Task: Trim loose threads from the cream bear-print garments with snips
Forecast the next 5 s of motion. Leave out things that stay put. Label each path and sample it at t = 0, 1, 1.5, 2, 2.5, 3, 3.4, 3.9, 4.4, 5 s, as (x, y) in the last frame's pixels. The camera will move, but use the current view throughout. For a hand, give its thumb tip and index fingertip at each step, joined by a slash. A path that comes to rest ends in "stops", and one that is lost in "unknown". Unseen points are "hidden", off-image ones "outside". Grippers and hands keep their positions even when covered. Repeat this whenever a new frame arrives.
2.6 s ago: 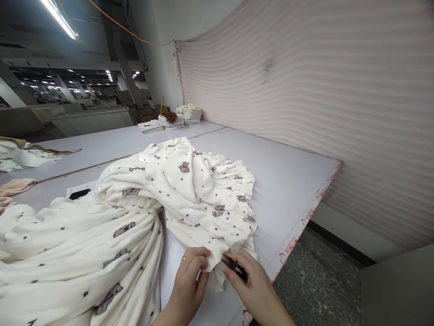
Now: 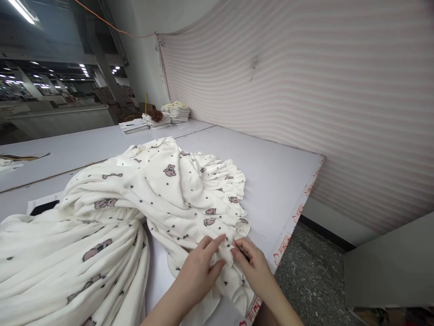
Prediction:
black thread snips: (239, 249) (245, 271) (233, 285) (212, 305) (213, 312) (215, 318) (253, 316) (250, 303) (247, 324) outside
cream bear-print garment: (186, 222) (176, 231) (167, 240) (162, 242) (163, 247) (161, 257) (140, 282) hidden hidden hidden
left hand: (217, 257)/(223, 244) (205, 289)/(209, 283) (181, 314)/(187, 325) (192, 300)/(197, 295) (196, 308)/(203, 297) (196, 316)/(202, 318) (109, 297)/(103, 313) outside/(217, 323) outside (209, 325)/(212, 318)
right hand: (236, 247)/(232, 249) (228, 268)/(230, 257) (223, 278)/(222, 279) (201, 305)/(195, 294) (200, 295)/(199, 311) (198, 319)/(191, 314) (247, 314)/(241, 289) (237, 299)/(230, 300) (234, 316)/(232, 314) (217, 321)/(210, 319)

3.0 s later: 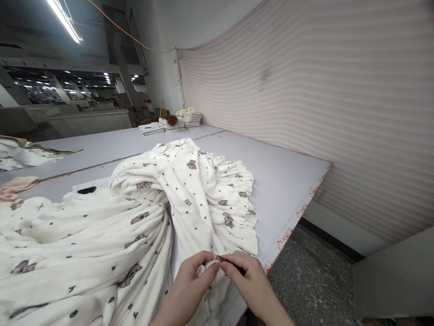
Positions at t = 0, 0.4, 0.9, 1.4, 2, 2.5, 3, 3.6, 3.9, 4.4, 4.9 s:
black thread snips: (232, 264) (259, 278) (257, 264) (255, 271) (241, 275) (239, 271) (273, 257) (267, 258) (253, 249) (245, 255) (249, 254)
cream bear-print garment: (191, 222) (182, 231) hidden hidden hidden hidden hidden hidden hidden hidden hidden
left hand: (219, 260)/(222, 265) (166, 234)/(160, 246) (231, 282)/(231, 274) (222, 272)/(225, 274) (228, 268)/(229, 268) (225, 261)/(225, 267) (207, 247)/(197, 256) (232, 247)/(232, 252) (223, 247)/(221, 255) (224, 251)/(227, 254) (223, 256)/(228, 263)
right hand: (220, 263)/(214, 262) (254, 275)/(249, 259) (248, 259)/(241, 263) (246, 265)/(244, 266) (233, 267)/(228, 266) (232, 267)/(226, 263) (257, 251)/(257, 246) (257, 255)/(255, 245) (247, 248)/(243, 242) (243, 256)/(237, 250) (243, 255)/(238, 247)

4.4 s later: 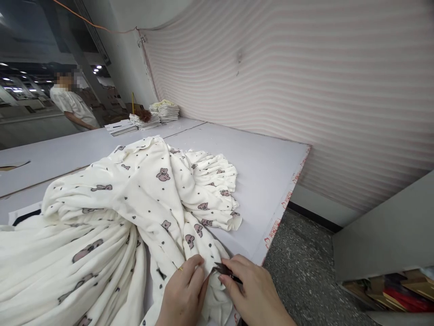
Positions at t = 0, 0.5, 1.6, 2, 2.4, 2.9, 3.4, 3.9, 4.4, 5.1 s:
black thread snips: (227, 272) (231, 270) (237, 281) (236, 279) (230, 260) (224, 249) (222, 249) (225, 249) (236, 209) (232, 235)
cream bear-print garment: (159, 219) (158, 220) (158, 220) (158, 220) (150, 214) (151, 208) (153, 208) (152, 206) (137, 199) (137, 199)
left hand: (202, 272)/(206, 274) (200, 278)/(206, 286) (198, 284)/(207, 290) (197, 282)/(205, 291) (204, 253)/(207, 255) (207, 246)/(209, 252) (208, 241)/(209, 247) (209, 246)/(210, 257) (215, 240)/(214, 231) (202, 237)/(208, 240)
right hand: (224, 274)/(217, 266) (224, 274)/(217, 265) (228, 281)/(220, 281) (228, 283)/(222, 278) (219, 258)/(216, 247) (214, 252)/(212, 244) (214, 253)/(209, 244) (217, 243)/(218, 250) (230, 209)/(228, 216) (226, 237)/(220, 228)

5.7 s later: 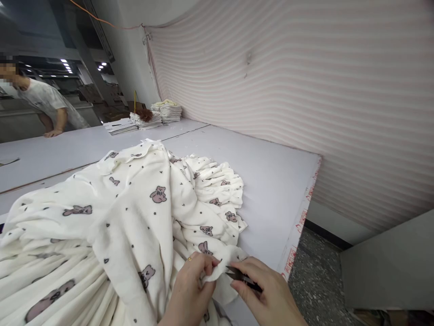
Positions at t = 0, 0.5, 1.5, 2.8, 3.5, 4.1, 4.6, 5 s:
black thread snips: (243, 278) (235, 272) hidden (234, 278) (232, 254) (231, 263) (238, 272) (224, 280)
cream bear-print garment: hidden hidden hidden hidden (195, 215) (196, 241) (196, 242) (191, 236)
left hand: (204, 278)/(207, 281) (212, 269)/(210, 272) (212, 265)/(213, 263) (200, 274)/(205, 285) (210, 242)/(215, 223) (191, 269)/(192, 256) (194, 274)/(200, 273) (196, 275)/(198, 286)
right hand: (234, 281)/(226, 267) (230, 273)/(223, 263) (215, 266)/(214, 273) (220, 277)/(219, 270) (230, 253)/(221, 246) (222, 258)/(219, 259) (225, 270)/(223, 265) (218, 283)/(208, 267)

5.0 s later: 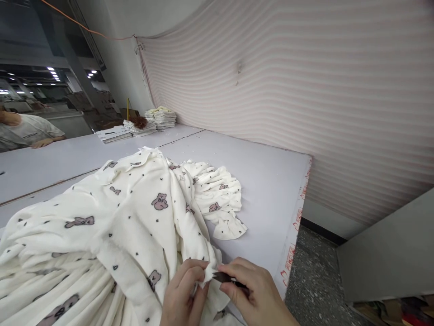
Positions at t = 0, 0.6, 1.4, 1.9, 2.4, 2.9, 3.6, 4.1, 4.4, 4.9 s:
black thread snips: (229, 280) (234, 259) (229, 254) (222, 251) (245, 220) (246, 222) (250, 230) (233, 261) (246, 255) (235, 245)
cream bear-print garment: (195, 240) (198, 247) (197, 232) (196, 232) (184, 230) hidden hidden hidden hidden hidden
cream bear-print garment: hidden hidden hidden hidden (227, 230) (217, 230) (220, 236) (207, 238) (212, 240) (210, 245)
left hand: (202, 278)/(205, 288) (207, 264)/(207, 267) (212, 254)/(211, 257) (211, 253)/(209, 260) (185, 239)/(183, 240) (210, 242)/(212, 249) unknown
right hand: (224, 284)/(213, 269) (227, 261)/(223, 259) (217, 255)/(216, 254) (219, 249)/(217, 261) (238, 217)/(238, 226) (239, 222)/(240, 229) (235, 232)/(231, 229) (226, 262)/(225, 247) (237, 250)/(233, 248) (227, 239)/(226, 240)

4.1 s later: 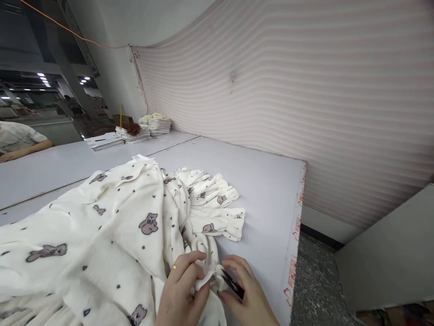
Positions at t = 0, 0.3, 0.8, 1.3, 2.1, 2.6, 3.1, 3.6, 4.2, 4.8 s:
black thread snips: (233, 284) (247, 278) (235, 266) (223, 264) (234, 259) (247, 237) (247, 251) (230, 274) (229, 275) (231, 252)
cream bear-print garment: (203, 258) (210, 261) (207, 267) (200, 261) (202, 258) hidden hidden hidden hidden hidden
cream bear-print garment: hidden hidden hidden hidden hidden (219, 235) (213, 249) (206, 251) (206, 251) (206, 246)
left hand: (200, 277)/(202, 286) (199, 296)/(207, 298) (205, 269)/(208, 266) (212, 271)/(214, 273) (216, 279)/(213, 282) (222, 271)/(220, 254) (205, 272)/(210, 276) (201, 276)/(206, 277) (201, 274)/(209, 274) (207, 263)/(210, 260)
right hand: (225, 286)/(223, 268) (237, 272)/(232, 270) (226, 259)/(225, 261) (215, 260)/(216, 269) (226, 254)/(223, 246) (239, 234)/(236, 244) (238, 251)/(238, 243) (223, 279)/(215, 269) (221, 280)/(214, 273) (226, 254)/(224, 255)

